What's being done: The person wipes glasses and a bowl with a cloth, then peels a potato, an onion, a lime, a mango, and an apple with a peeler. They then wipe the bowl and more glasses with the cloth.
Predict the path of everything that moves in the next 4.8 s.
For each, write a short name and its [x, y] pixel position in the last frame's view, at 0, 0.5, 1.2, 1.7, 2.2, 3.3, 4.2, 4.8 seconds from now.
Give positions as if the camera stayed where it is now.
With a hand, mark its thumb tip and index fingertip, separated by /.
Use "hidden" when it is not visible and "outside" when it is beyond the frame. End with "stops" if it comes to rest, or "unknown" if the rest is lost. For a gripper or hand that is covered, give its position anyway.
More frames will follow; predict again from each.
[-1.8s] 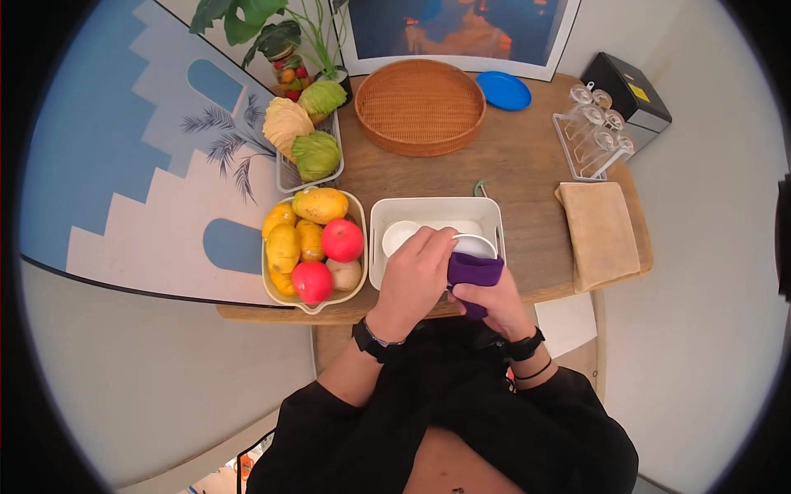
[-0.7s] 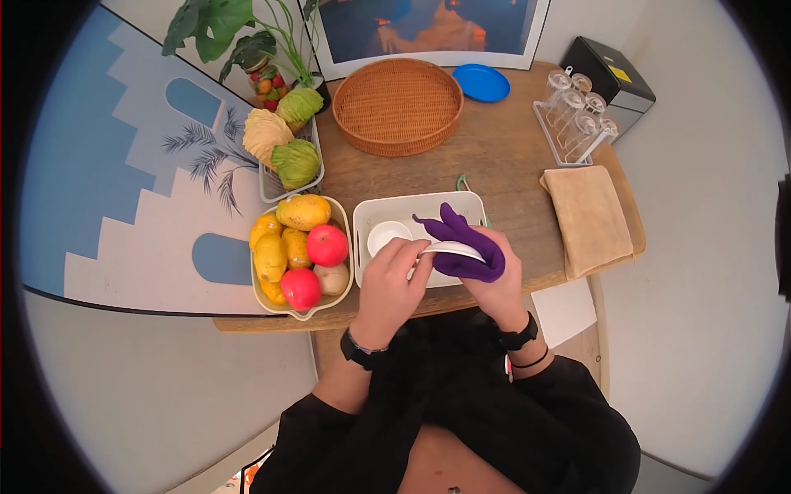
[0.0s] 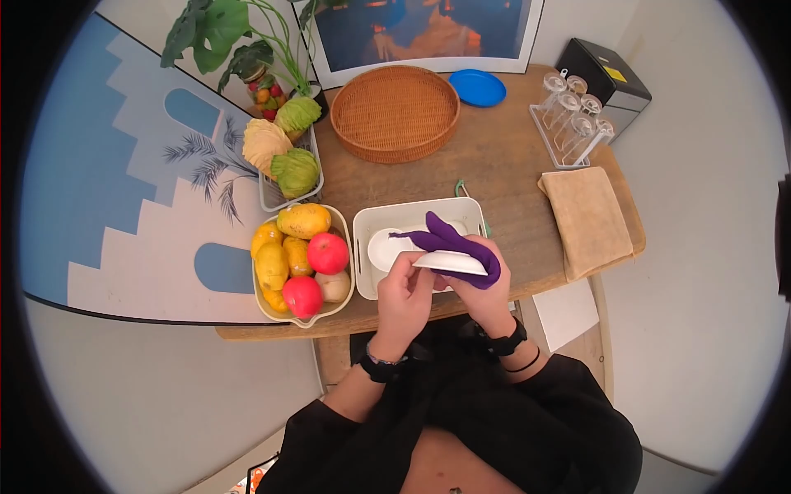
purple cloth: [467, 248] [470, 252] [473, 259] [481, 255] [483, 252] [476, 253] [476, 251] [516, 177]
small white bowl: [450, 263] [449, 263] [453, 267] [462, 265] [466, 259] [456, 259] [447, 234] [505, 166]
left hand: [431, 266]/[432, 256] [441, 272]/[448, 275] [435, 263]/[431, 277] [442, 269]/[436, 292] [449, 274]/[446, 287] [424, 267]/[417, 281] [442, 262]/[434, 287] [394, 251]/[390, 239]
right hand: [441, 272]/[459, 238] [447, 274]/[470, 241] [447, 277]/[473, 241] [452, 274]/[481, 240] [456, 269]/[480, 236] [448, 271]/[467, 236] [471, 261]/[465, 242] [511, 169]/[512, 175]

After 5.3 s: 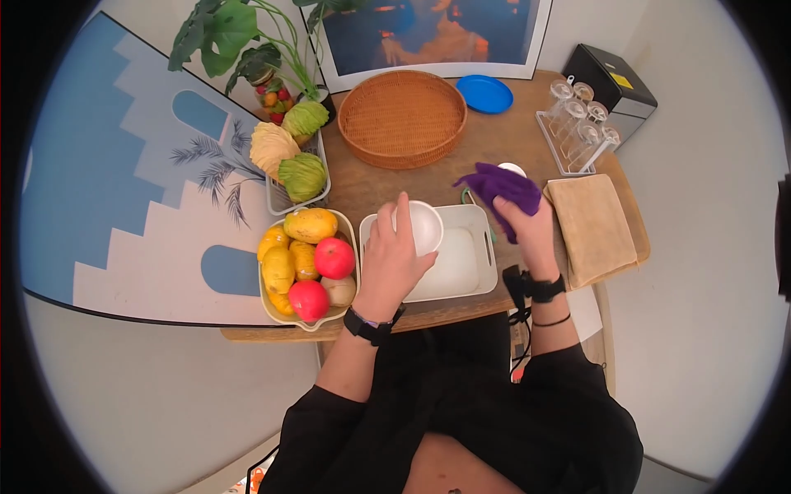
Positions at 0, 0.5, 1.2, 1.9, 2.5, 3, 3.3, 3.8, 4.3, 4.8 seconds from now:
purple cloth: [503, 189] [471, 241] [485, 241] [489, 245] [486, 247] [482, 243] [484, 242] [487, 246] [482, 251] [492, 253]
small white bowl: [417, 228] [424, 227] [461, 246] [467, 252] [459, 251] [457, 246] [457, 242] [460, 246] [455, 251] [465, 256]
left hand: [427, 259]/[403, 202] [436, 249]/[409, 196] [440, 256]/[435, 255] [445, 266]/[441, 287] [453, 272]/[448, 291] [442, 260]/[439, 283] [451, 266]/[450, 282] [448, 269]/[451, 286] [442, 266]/[444, 285] [457, 280]/[451, 298]
right hand: [497, 201]/[502, 180] [450, 268]/[465, 204] [466, 249]/[484, 218] [467, 257]/[486, 226] [467, 251]/[476, 227] [463, 249]/[466, 229] [464, 246]/[469, 227] [464, 249]/[467, 231] [460, 254]/[458, 235] [476, 257]/[477, 236]

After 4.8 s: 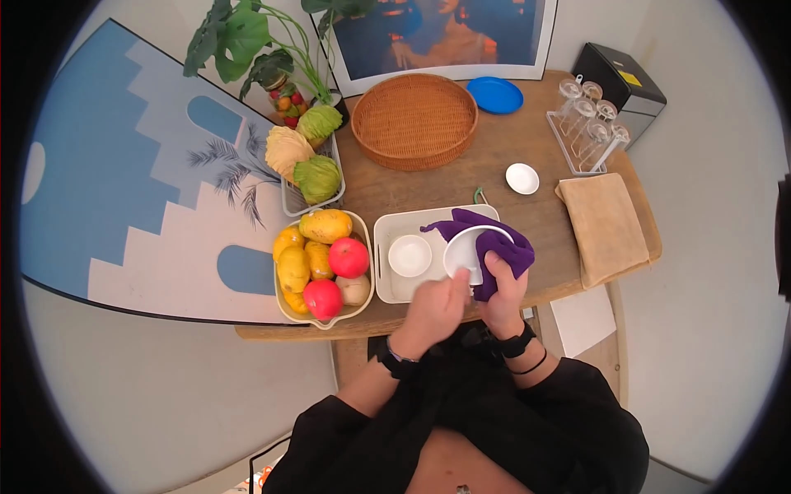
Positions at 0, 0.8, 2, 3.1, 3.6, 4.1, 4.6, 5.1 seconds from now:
purple cloth: [503, 251] [491, 259] [538, 211] [487, 248] [484, 249] [505, 251] [514, 245] [508, 248]
small white bowl: [476, 253] [464, 264] [542, 185] [522, 179] stops
small white bowl: [409, 254] [409, 254] [416, 254] [467, 237] [462, 251] [477, 247] stops
left hand: [468, 277]/[463, 295] [446, 261]/[439, 285] [427, 268]/[415, 246] [471, 263]/[449, 207] [444, 255]/[440, 251] [461, 244]/[466, 274] [478, 261]/[477, 293] [462, 257]/[456, 281]
right hand: [487, 254]/[488, 234] [478, 264]/[480, 239] [537, 204]/[536, 202] [468, 267]/[476, 201] [473, 259]/[482, 227] [479, 256]/[500, 225] [490, 249]/[509, 219] [487, 252]/[500, 220]

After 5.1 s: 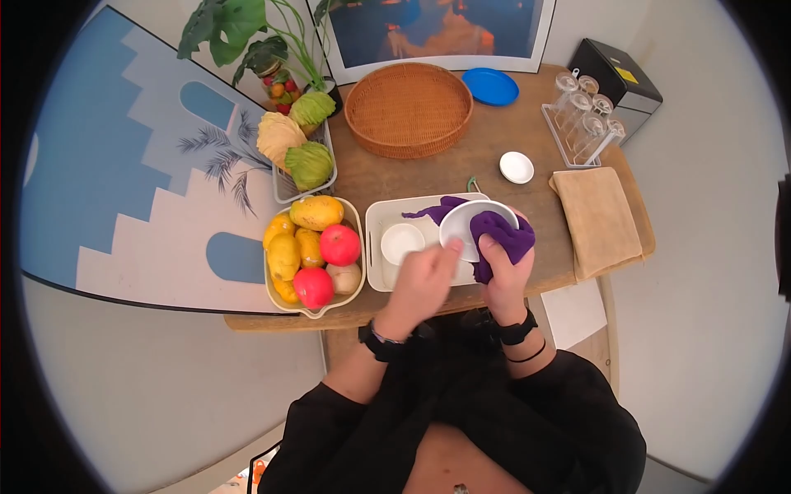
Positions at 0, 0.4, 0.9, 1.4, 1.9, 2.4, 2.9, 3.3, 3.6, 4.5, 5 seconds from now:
purple cloth: [503, 236] [497, 233] [491, 232] [489, 242] [490, 244] [486, 244] [478, 249] [472, 269] [466, 270] [523, 193] [488, 231]
small white bowl: [476, 230] [470, 224] [461, 242] [460, 242] [460, 247] [457, 243] [452, 242] [422, 231] [452, 234] [519, 165] [524, 167]
small white bowl: [402, 243] [402, 243] [402, 243] [402, 243] [402, 243] [402, 243] [402, 243] [402, 243] [402, 243] [408, 241] [458, 233]
left hand: [456, 244]/[450, 269] [460, 248]/[455, 272] [464, 265]/[461, 288] [454, 260]/[453, 288] [460, 269]/[460, 298] [455, 261]/[455, 287] [432, 242]/[443, 264] [404, 234]/[406, 257] [428, 248]/[419, 268] [406, 246]/[401, 225] [460, 256]/[436, 196]
right hand: [482, 238]/[496, 207] [476, 235]/[489, 207] [472, 240]/[480, 209] [470, 249]/[483, 215] [468, 253]/[485, 218] [465, 251]/[482, 219] [462, 252]/[480, 219] [470, 289]/[460, 242] [465, 275]/[462, 237] [523, 187]/[523, 176] [467, 264]/[483, 186]

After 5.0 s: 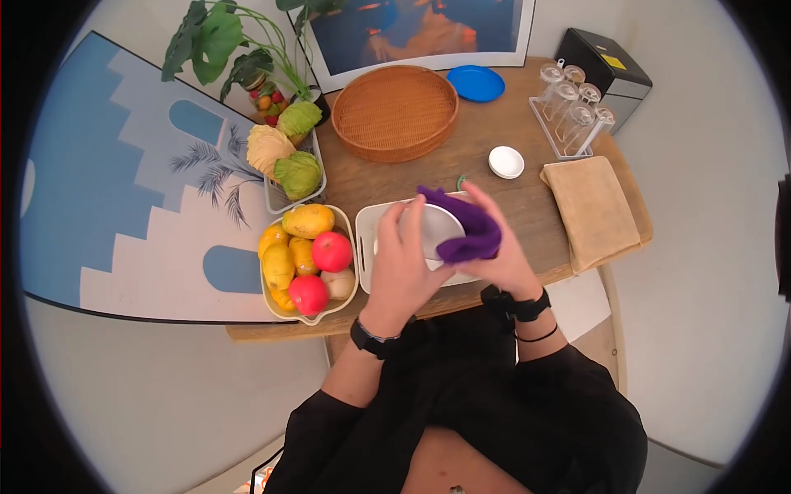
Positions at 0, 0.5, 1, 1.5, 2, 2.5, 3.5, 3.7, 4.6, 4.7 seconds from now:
purple cloth: [471, 230] [465, 244] [475, 246] [473, 238] [479, 231] [466, 264] [471, 241] stops
small white bowl: [434, 235] [428, 231] [430, 237] [422, 252] [444, 265] [426, 252] [435, 243] [432, 242] [449, 247] [443, 248]
left hand: [446, 256]/[416, 198] [443, 253]/[415, 194] [448, 261]/[414, 197] [438, 288]/[416, 207] [449, 303]/[444, 226] [432, 289]/[426, 215] [450, 272]/[429, 207] [452, 263]/[427, 203] [427, 258]/[424, 238] [421, 252]/[419, 243]
right hand: [451, 264]/[464, 184] [477, 242]/[446, 202] [478, 254]/[442, 218] [472, 244]/[459, 221] [465, 237]/[457, 225] [466, 256]/[465, 231] [490, 257]/[474, 223] [498, 249]/[480, 213] [452, 247]/[462, 222] [446, 252]/[457, 224]

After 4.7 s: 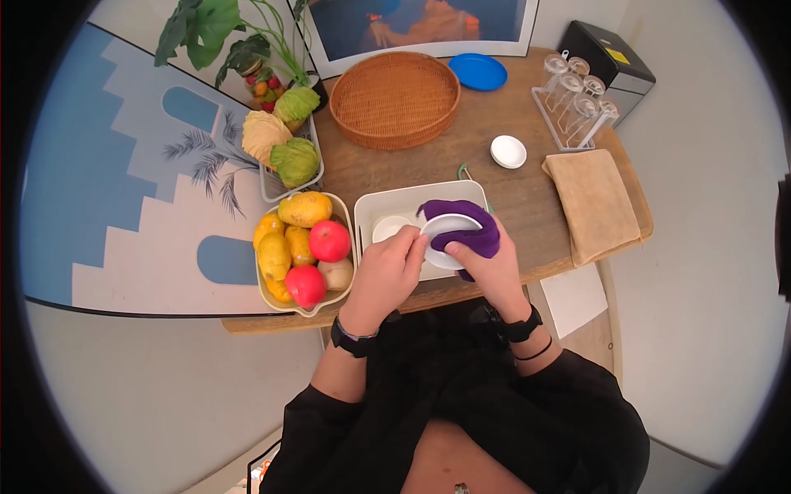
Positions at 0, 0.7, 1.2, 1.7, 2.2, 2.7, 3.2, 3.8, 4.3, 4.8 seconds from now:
purple cloth: [471, 228] [466, 222] [458, 222] [454, 223] [443, 231] [427, 259] [432, 256] [474, 241] [480, 247] [525, 177]
small white bowl: [450, 240] [445, 244] [435, 241] [433, 245] [427, 255] [427, 285] [428, 282] [439, 217] [455, 225] [517, 159]
left hand: [424, 242]/[422, 233] [426, 241]/[427, 229] [416, 242]/[414, 235] [418, 244]/[415, 237] [408, 259]/[411, 244] [407, 270]/[408, 262] [404, 273]/[405, 262] [418, 228]/[418, 217] [437, 232]/[440, 227] [406, 242]/[394, 215]
right hand: [450, 243]/[462, 213] [446, 239]/[463, 205] [440, 241]/[455, 207] [437, 242]/[453, 207] [431, 255]/[439, 217] [429, 269]/[428, 231] [430, 271]/[427, 237] [473, 260]/[476, 214] [479, 253]/[478, 224] [523, 171]/[525, 170]

